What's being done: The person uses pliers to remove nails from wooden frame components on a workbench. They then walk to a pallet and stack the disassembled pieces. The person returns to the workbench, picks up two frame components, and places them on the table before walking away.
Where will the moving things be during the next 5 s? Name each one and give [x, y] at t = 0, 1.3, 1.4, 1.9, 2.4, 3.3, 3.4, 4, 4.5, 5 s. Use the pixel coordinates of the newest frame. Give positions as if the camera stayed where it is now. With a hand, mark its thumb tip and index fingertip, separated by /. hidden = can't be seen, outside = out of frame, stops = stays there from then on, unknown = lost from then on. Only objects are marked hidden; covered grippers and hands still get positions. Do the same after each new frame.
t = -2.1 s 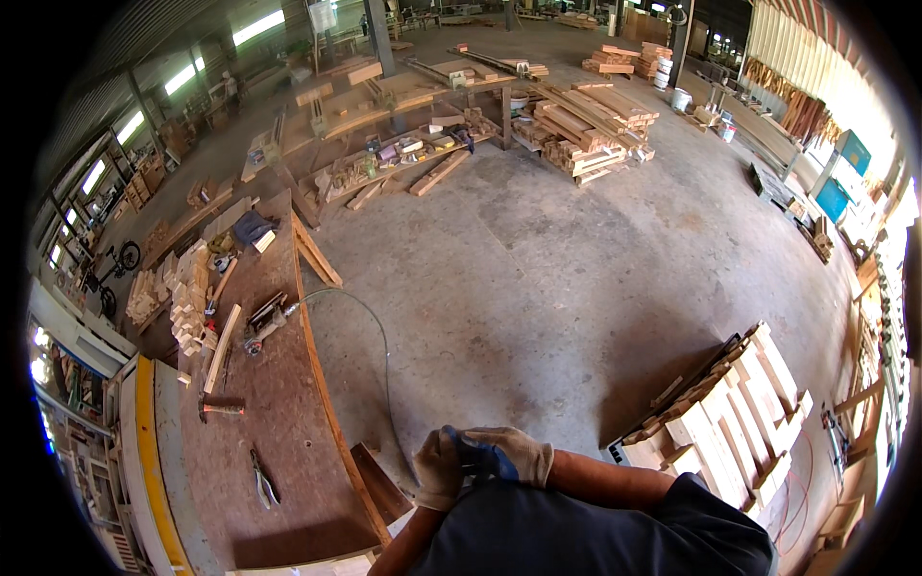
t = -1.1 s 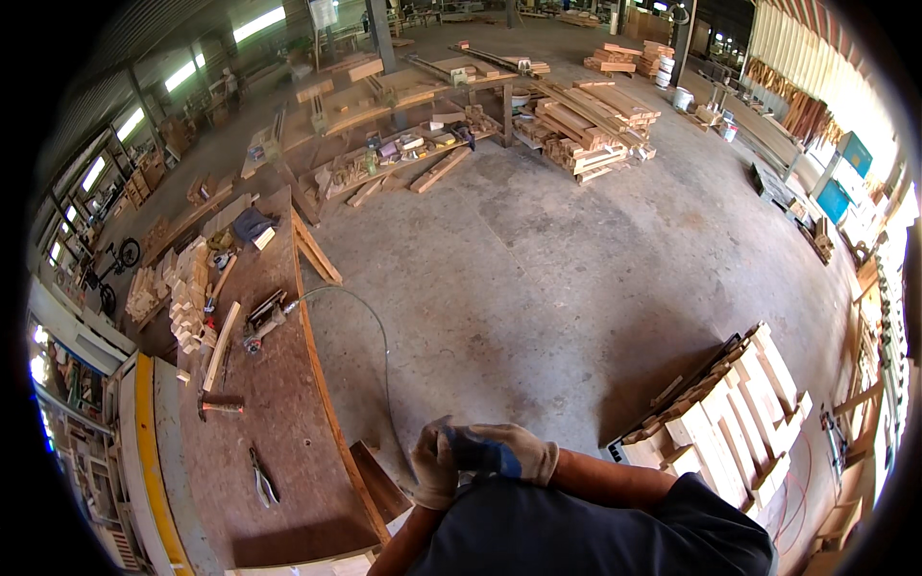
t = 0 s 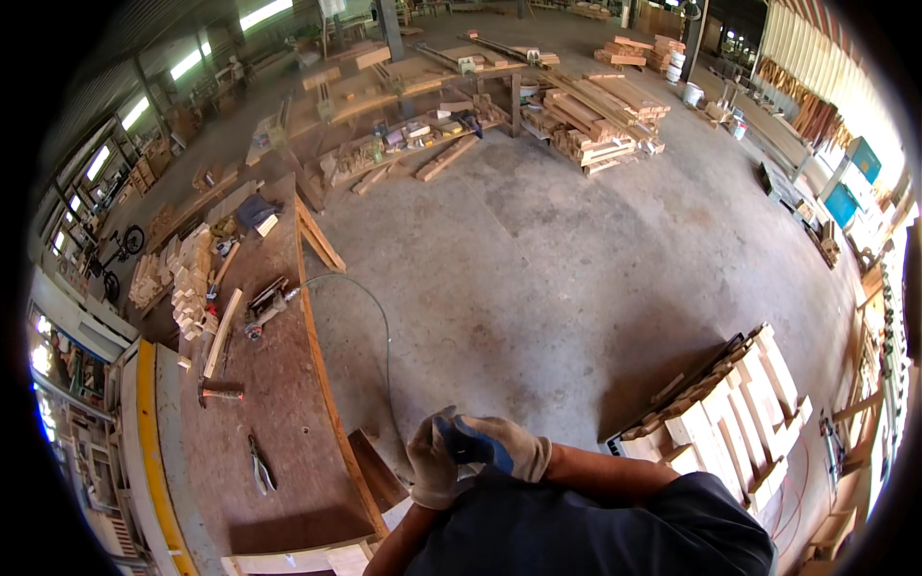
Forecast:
left hand: [439, 421]/[451, 413] [476, 489]/[481, 477] [484, 481]/[491, 469] [478, 560]/[471, 544] outside outside outside outside [461, 498]/[450, 488] [434, 387]/[428, 385]
right hand: [466, 426]/[443, 438] [492, 473]/[469, 482] [495, 460]/[480, 474] [461, 535]/[471, 548] outside outside [437, 564]/[443, 571] [497, 492]/[498, 502] [508, 426]/[501, 445] [476, 322]/[476, 334]

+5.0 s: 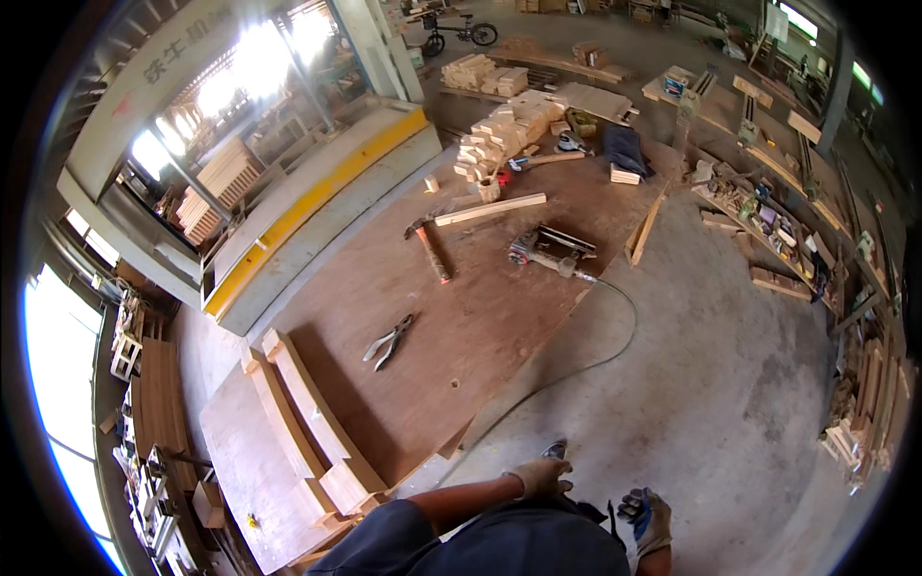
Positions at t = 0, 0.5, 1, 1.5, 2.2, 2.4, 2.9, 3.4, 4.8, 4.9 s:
left hand: [568, 485]/[567, 471] [546, 440]/[537, 439] [672, 350]/[662, 351] [686, 301]/[683, 304] [703, 271]/[704, 279] [729, 285]/[720, 295] [758, 286]/[752, 292] [787, 286]/[779, 289] [762, 288]/[757, 289] [752, 282]/[746, 285]
right hand: [648, 490]/[636, 494] [641, 542]/[640, 539] [767, 351]/[763, 354] [773, 351]/[769, 355] [788, 298]/[792, 307] [792, 276]/[791, 282] [788, 259]/[787, 263] [783, 261]/[784, 263] [780, 268]/[783, 270] [768, 267]/[770, 268]

